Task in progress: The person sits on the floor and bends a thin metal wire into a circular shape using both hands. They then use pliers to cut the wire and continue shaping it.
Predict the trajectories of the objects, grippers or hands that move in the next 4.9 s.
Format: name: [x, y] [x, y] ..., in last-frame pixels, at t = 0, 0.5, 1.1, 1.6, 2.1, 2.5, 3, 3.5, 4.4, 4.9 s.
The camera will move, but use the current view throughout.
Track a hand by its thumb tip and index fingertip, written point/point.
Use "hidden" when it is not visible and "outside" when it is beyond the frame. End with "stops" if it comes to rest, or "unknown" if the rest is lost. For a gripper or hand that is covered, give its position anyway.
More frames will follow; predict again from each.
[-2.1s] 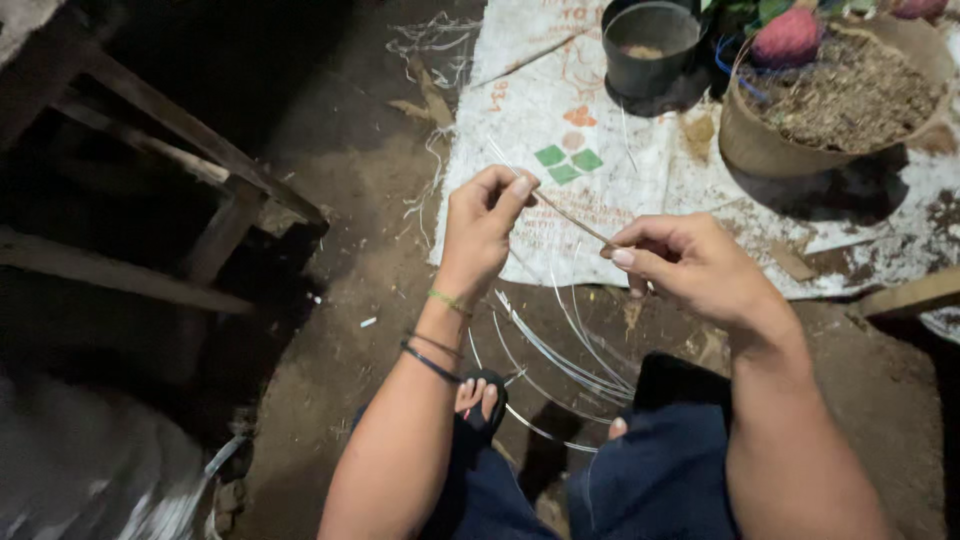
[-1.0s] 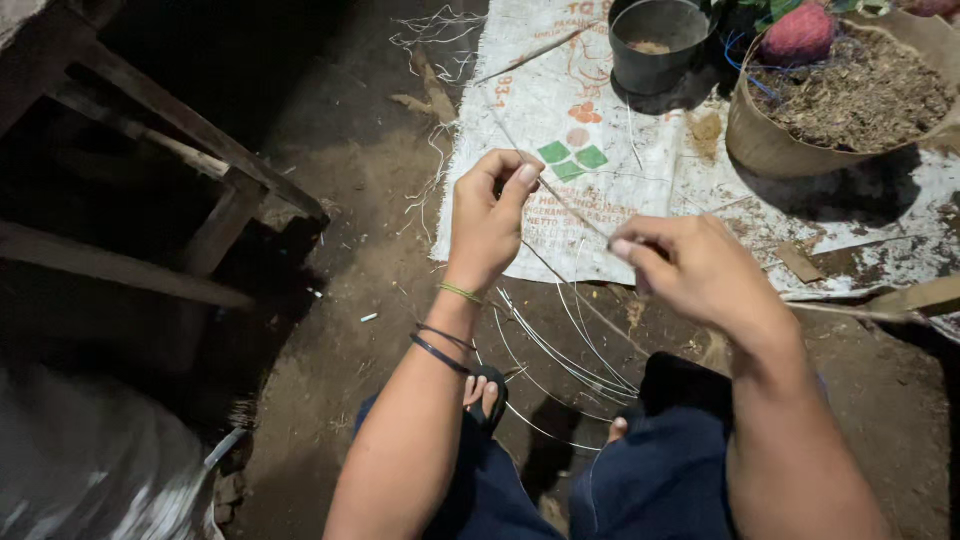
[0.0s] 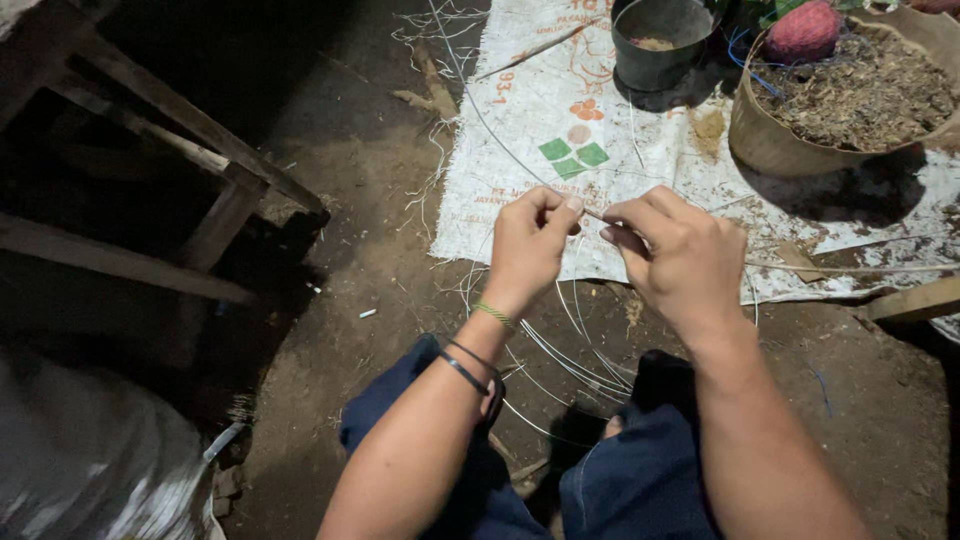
thin wire wrapped in brown strip: [593, 213] [593, 209] [597, 201] [591, 195] [602, 181] [605, 187] [596, 198] [602, 210] [589, 203] [612, 203]
left hand: [576, 202]/[572, 223] [565, 207]/[571, 205] [575, 189]/[582, 190] [557, 191]/[571, 166] [568, 193]/[575, 171] [573, 199]/[584, 183] [574, 185]/[573, 187] [586, 200]/[580, 200] [573, 176]/[562, 199] [592, 189]/[586, 198]
right hand: [603, 231]/[610, 219] [614, 224]/[615, 214] [613, 221]/[617, 202] [613, 218]/[614, 196] [626, 199]/[628, 192] [629, 203]/[634, 194] [620, 207]/[620, 198] [614, 217]/[620, 213] [603, 223]/[607, 204] [635, 211]/[625, 212]

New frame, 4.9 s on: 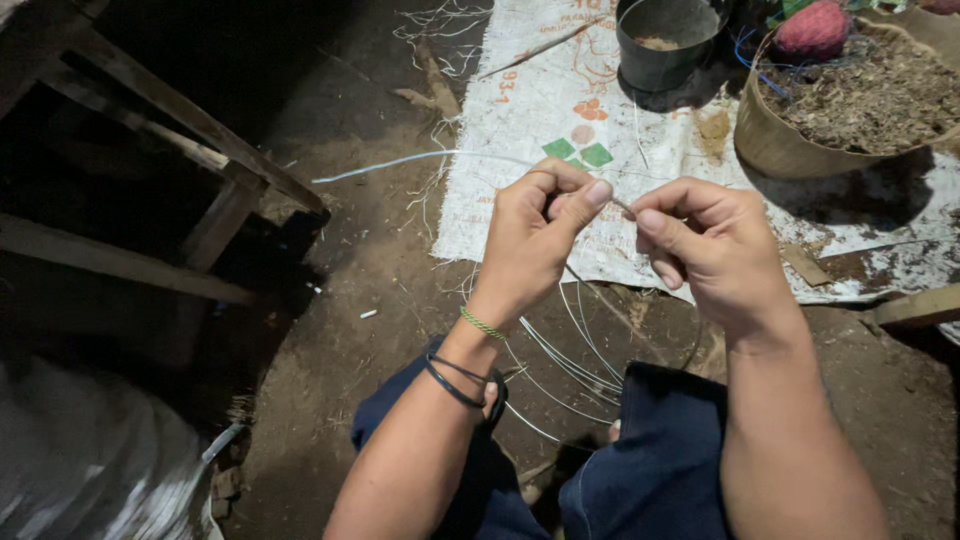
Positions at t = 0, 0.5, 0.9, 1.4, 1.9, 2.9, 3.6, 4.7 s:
thin wire wrapped in brown strip: [622, 206] [606, 187] [599, 197] [590, 196] [599, 185] [602, 199] [588, 198] [594, 191]
left hand: [602, 192]/[596, 201] [577, 172]/[571, 179] [578, 182]/[569, 182] [559, 183]/[564, 191] [567, 174]/[568, 185] [567, 204]/[580, 201] [556, 185]/[569, 185] [558, 188]/[564, 188]
right hand: [647, 215]/[636, 216] [626, 205]/[635, 191] [615, 220]/[617, 205] [616, 222]/[610, 207] [627, 209]/[630, 192] [628, 219]/[630, 199] [608, 235]/[607, 210] [625, 211]/[626, 202]

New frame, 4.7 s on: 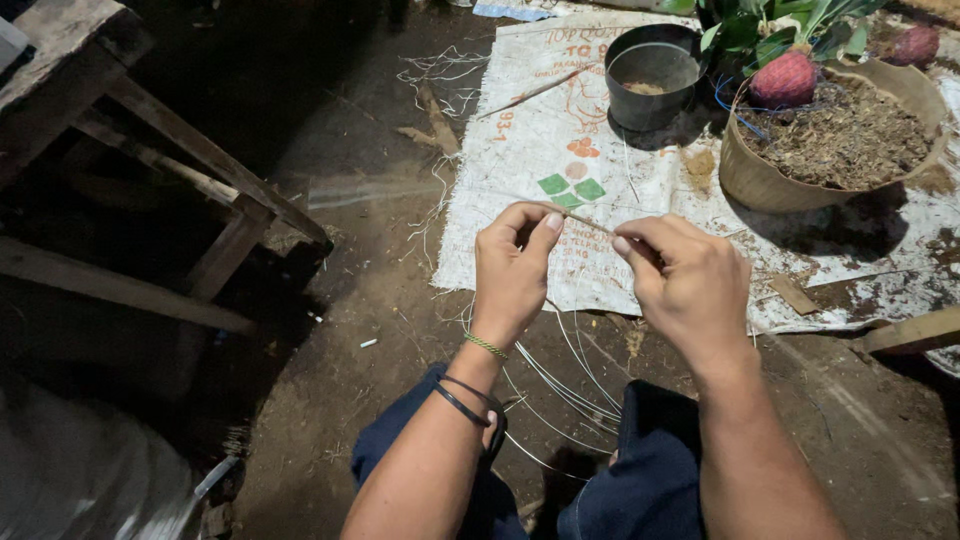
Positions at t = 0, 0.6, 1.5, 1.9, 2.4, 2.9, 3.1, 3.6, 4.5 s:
thin wire wrapped in brown strip: [590, 224] [599, 221] [601, 214] [592, 243] [593, 220] [583, 242] [597, 237] [596, 209] [578, 230]
left hand: [557, 221]/[562, 221] [563, 218]/[566, 218] [564, 213]/[567, 213] [570, 223]/[572, 231] [558, 213]/[563, 213] [557, 220]/[563, 219] [571, 225]/[578, 230] [568, 216]/[575, 201] [552, 225]/[557, 209]
right hand: [619, 242]/[619, 234] [631, 239]/[631, 227] [633, 236]/[634, 223] [620, 272]/[613, 260] [625, 238]/[623, 227] [605, 269]/[592, 262] [625, 260]/[615, 249] [631, 223]/[625, 219] [607, 250]/[603, 233]

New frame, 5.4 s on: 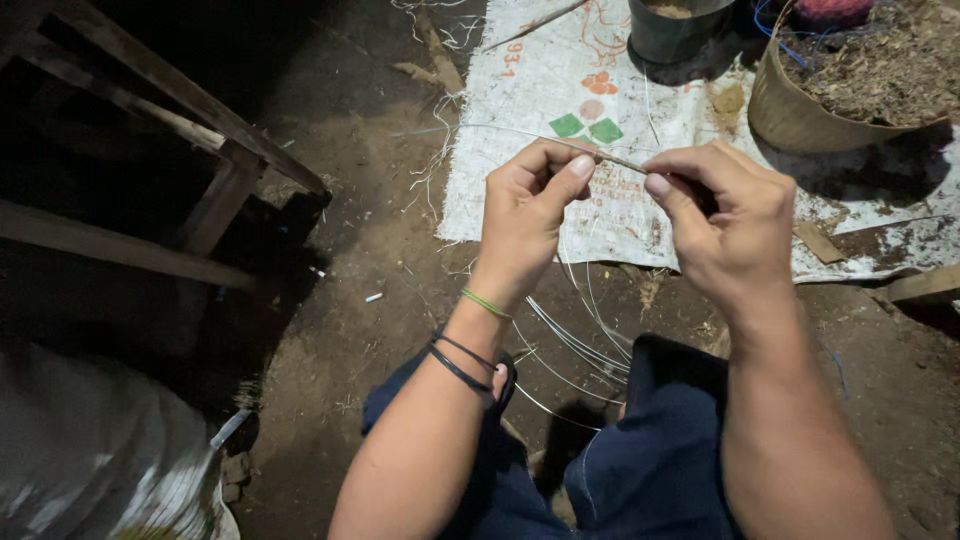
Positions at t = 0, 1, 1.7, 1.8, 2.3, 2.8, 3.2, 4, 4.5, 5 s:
thin wire wrapped in brown strip: [619, 162] [620, 178] [626, 166] [627, 159] [616, 164] [609, 171] [628, 151] [639, 158] [651, 166] [641, 158]
left hand: [589, 163]/[597, 164] [592, 157]/[590, 172] [587, 153]/[599, 151] [596, 153]/[604, 157] [582, 155]/[589, 159] [584, 162]/[578, 162] [592, 152]/[599, 150] [607, 163]/[608, 165] [597, 160]/[604, 163] [621, 164]/[631, 165]
right hand: [652, 176]/[651, 170] [629, 212]/[636, 190] [643, 196]/[648, 170] [655, 173]/[652, 158] [643, 185]/[642, 169] [636, 197]/[630, 192] [664, 166]/[660, 149] [676, 172]/[667, 162] [709, 148]/[694, 134] [653, 167]/[660, 159]

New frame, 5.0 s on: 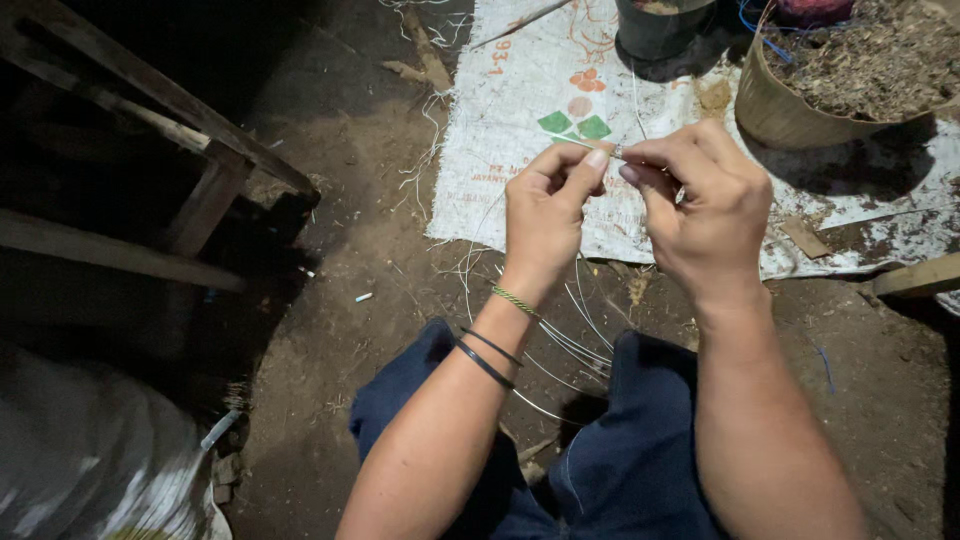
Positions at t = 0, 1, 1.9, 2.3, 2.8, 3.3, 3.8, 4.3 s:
thin wire wrapped in brown strip: [617, 153] [626, 152] [600, 174] [594, 174] [612, 159] [609, 166] stops
left hand: [598, 160]/[608, 161] [607, 164]/[611, 157] [584, 171]/[578, 179] [576, 174]/[586, 168] [597, 164]/[607, 158] [587, 171]/[598, 169] [591, 167]/[587, 160] [581, 151]/[584, 161]
right hand: [627, 162]/[633, 154] [648, 157]/[646, 153] [601, 194]/[617, 179] [607, 190]/[612, 180] [633, 167]/[630, 156] [630, 172]/[629, 158] [620, 172]/[612, 168] [616, 183]/[621, 173]

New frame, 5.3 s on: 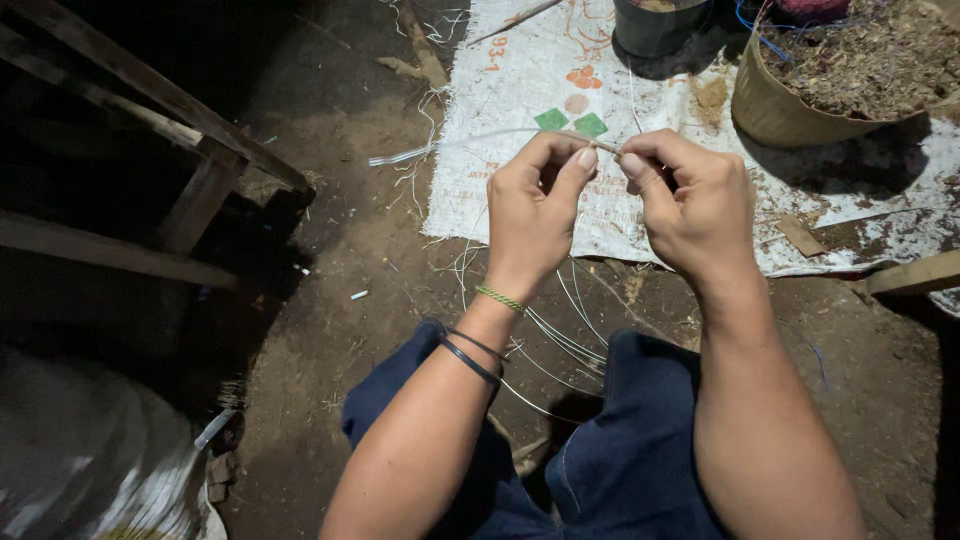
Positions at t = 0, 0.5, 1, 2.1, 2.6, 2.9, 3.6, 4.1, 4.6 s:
left hand: [589, 154]/[591, 153] [574, 142]/[580, 144] [601, 156]/[609, 153] [571, 155]/[596, 164] [588, 151]/[598, 143] [572, 150]/[581, 153] [583, 155]/[588, 140] [594, 158]/[602, 148] [582, 158]/[590, 156]
right hand: [631, 161]/[628, 156] [605, 162]/[600, 165] [615, 170]/[610, 174] [613, 167]/[614, 153] [641, 148]/[634, 150] [609, 164]/[611, 163] [620, 148]/[626, 153] [622, 150]/[629, 151] [603, 163]/[610, 154]

